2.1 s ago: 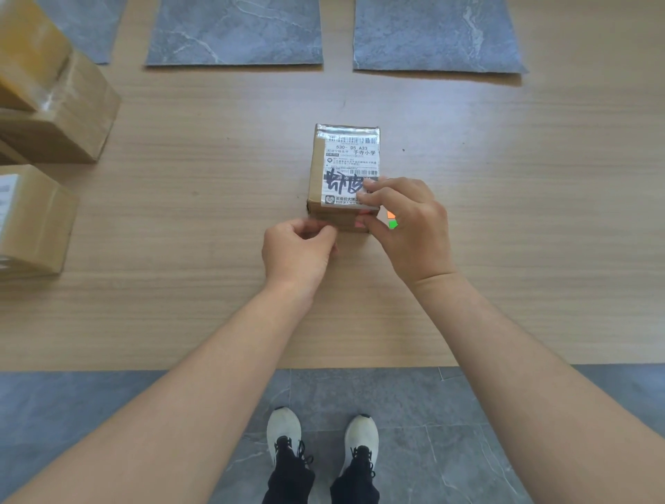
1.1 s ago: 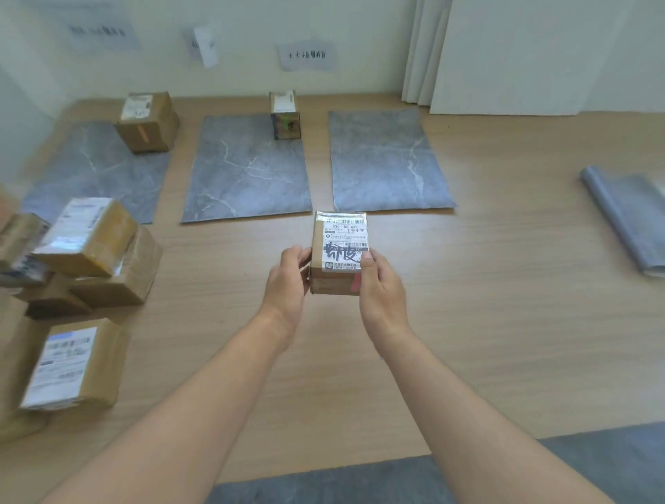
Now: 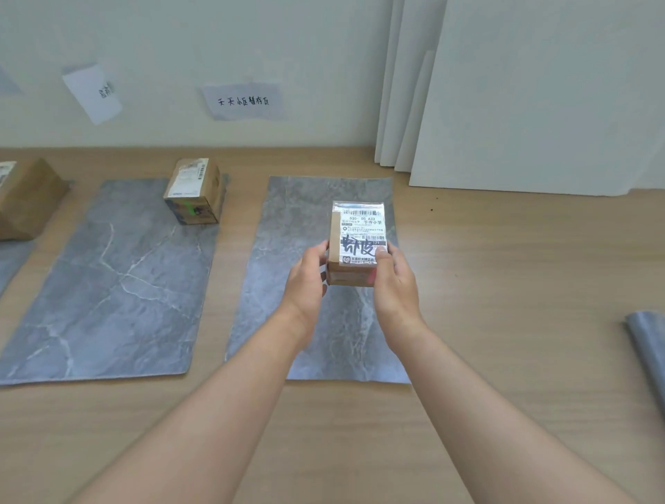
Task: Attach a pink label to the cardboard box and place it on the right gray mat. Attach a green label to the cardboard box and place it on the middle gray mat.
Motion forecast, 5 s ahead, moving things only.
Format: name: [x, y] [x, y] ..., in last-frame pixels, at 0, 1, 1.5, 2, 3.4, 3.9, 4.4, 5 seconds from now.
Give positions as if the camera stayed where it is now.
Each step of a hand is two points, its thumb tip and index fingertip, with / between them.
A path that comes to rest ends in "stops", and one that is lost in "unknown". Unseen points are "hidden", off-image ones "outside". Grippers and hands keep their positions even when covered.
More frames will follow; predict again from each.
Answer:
small cardboard box with scribbled label: [356, 243] [375, 200] stops
pink sticky label: [372, 276] [382, 216] stops
left hand: [325, 248]/[350, 247] [339, 196]/[344, 196] [280, 209]/[304, 201] outside/[67, 302] unknown
right hand: [381, 246]/[367, 239] [388, 194]/[397, 192] [370, 209]/[349, 219] [272, 414]/[226, 340] unknown

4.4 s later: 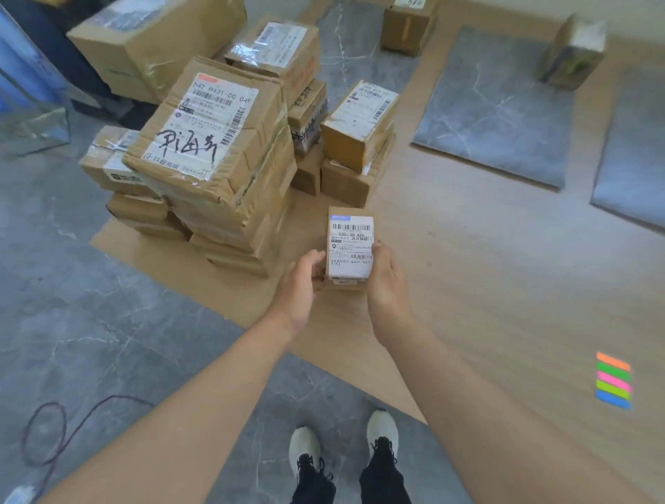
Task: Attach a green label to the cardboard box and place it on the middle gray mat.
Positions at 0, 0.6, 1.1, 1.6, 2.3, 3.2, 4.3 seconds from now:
small cardboard box with blue-marked label: [350, 248] [533, 279] [548, 292] stops
left hand: [314, 255]/[342, 258] [514, 265]/[529, 282] [543, 267]/[547, 269] outside [655, 353]/[636, 357] outside/[646, 372] [663, 384]/[651, 402]
right hand: [378, 250]/[357, 250] [608, 307]/[566, 289] [645, 331]/[628, 320] [616, 368]/[631, 369] [606, 370]/[630, 377] [613, 373]/[627, 375] outside

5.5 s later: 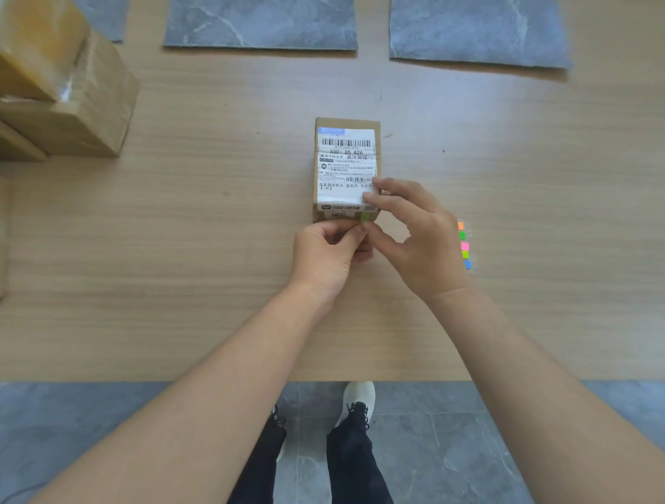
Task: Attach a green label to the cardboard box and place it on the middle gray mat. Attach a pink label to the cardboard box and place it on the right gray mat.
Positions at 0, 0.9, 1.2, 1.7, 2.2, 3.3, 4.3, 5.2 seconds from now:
small cardboard box with blue-marked label: [346, 169] [346, 169] [346, 169] [337, 138] outside outside outside outside
green sticky label: [366, 217] [363, 217] [363, 217] [354, 186] outside outside outside outside
left hand: [365, 226]/[369, 226] [311, 235]/[319, 238] [282, 182]/[304, 173] [267, 117]/[316, 117] outside outside outside unknown
right hand: [371, 221]/[370, 197] [375, 220]/[372, 199] [418, 183]/[402, 169] [394, 126]/[349, 125] outside outside outside unknown

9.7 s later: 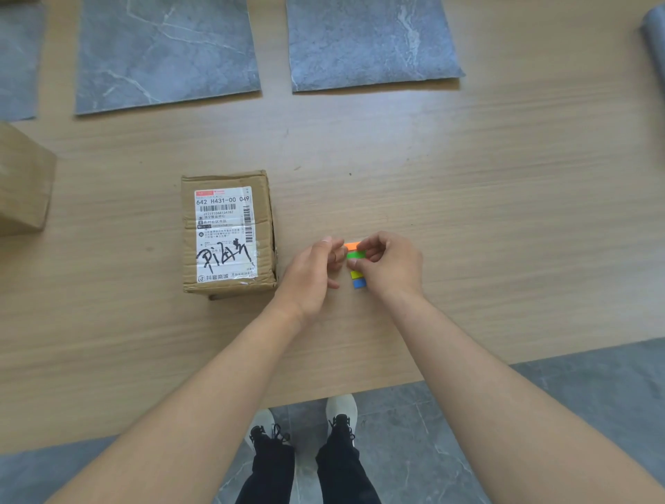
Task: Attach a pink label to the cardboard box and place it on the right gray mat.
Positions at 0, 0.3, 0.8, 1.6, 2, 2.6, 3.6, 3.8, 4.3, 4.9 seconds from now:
cardboard box with red-marked, signed label: [229, 234] [229, 234] [229, 234] [229, 234] [229, 234] [229, 234] [229, 234] [229, 234] [206, 216] outside
pink sticky label: hidden hidden [361, 264] [400, 247] [298, 278] [255, 304] [249, 294] [250, 294] [227, 275] [349, 10]
left hand: [327, 239]/[347, 240] [331, 241]/[352, 242] [353, 242]/[349, 277] [361, 276]/[363, 255] [286, 282]/[302, 292] [248, 314]/[253, 323] [165, 306]/[190, 301] [144, 282]/[179, 255] [62, 228]/[137, 203] outside
right hand: [351, 262]/[359, 251] [362, 262]/[359, 253] [375, 262]/[362, 244] [418, 250]/[428, 235] [316, 284]/[318, 268] [266, 298]/[268, 278] [252, 292]/[256, 270] [294, 255]/[292, 234] [279, 218]/[215, 213] outside

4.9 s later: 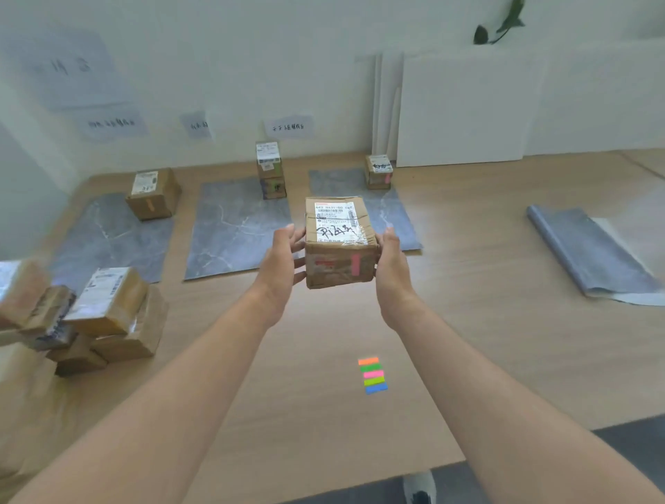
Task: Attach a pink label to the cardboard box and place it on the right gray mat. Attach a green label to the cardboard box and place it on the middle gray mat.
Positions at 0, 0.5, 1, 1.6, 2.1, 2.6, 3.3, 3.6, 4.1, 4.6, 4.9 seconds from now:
cardboard box with red-marked, signed label: [341, 241] [370, 182] [358, 168] [351, 176] [355, 176] [355, 176] [355, 176] [355, 176] [355, 176] [355, 176] hidden
pink sticky label: [355, 265] [390, 188] [373, 171] [361, 182] [366, 183] [366, 183] hidden hidden hidden hidden hidden
left hand: [290, 227]/[319, 225] [351, 165]/[366, 165] [344, 151]/[353, 154] [334, 168]/[343, 168] [339, 165]/[339, 167] [342, 153]/[341, 152] [270, 156]/[278, 164] [160, 204]/[190, 205] outside outside outside
right hand: [389, 228]/[351, 232] [404, 169]/[386, 172] [380, 152]/[374, 160] [363, 169]/[369, 170] [376, 171]/[378, 174] [384, 155]/[376, 161] [332, 160]/[321, 168] [253, 190]/[244, 202] [83, 305]/[60, 315] outside outside

